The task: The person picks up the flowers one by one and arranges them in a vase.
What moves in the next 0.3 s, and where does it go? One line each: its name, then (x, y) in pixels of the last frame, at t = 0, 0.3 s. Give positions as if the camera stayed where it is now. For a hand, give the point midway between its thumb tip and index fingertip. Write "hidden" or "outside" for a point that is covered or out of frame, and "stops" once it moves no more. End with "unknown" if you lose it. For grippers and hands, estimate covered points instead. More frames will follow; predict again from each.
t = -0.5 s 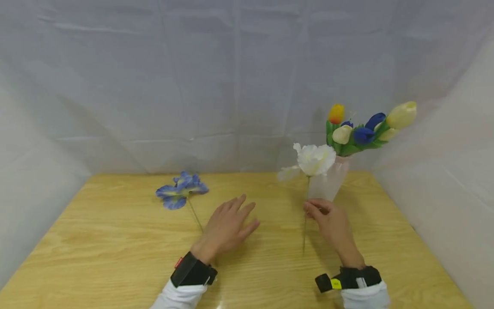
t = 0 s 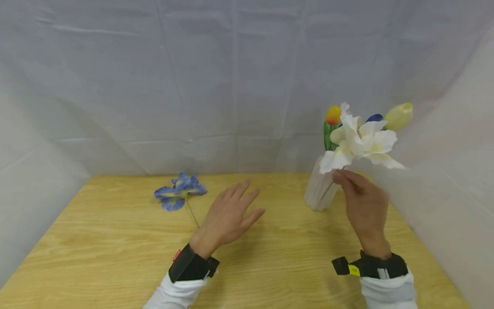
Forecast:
white iris flower: (360, 146) (399, 121)
right hand: (329, 174) (352, 148)

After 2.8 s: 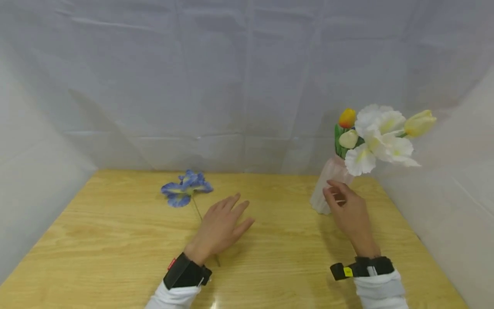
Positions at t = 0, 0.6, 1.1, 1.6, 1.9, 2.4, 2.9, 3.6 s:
blue iris flower: (188, 189) (188, 189) (188, 189) (188, 189) (188, 189) (188, 189) (188, 189) (188, 159)
left hand: (244, 210) (238, 217) (217, 216) (189, 221) unknown
right hand: (316, 185) (292, 211) (264, 214) (238, 217) (227, 220) (206, 220) (204, 225) (196, 208)

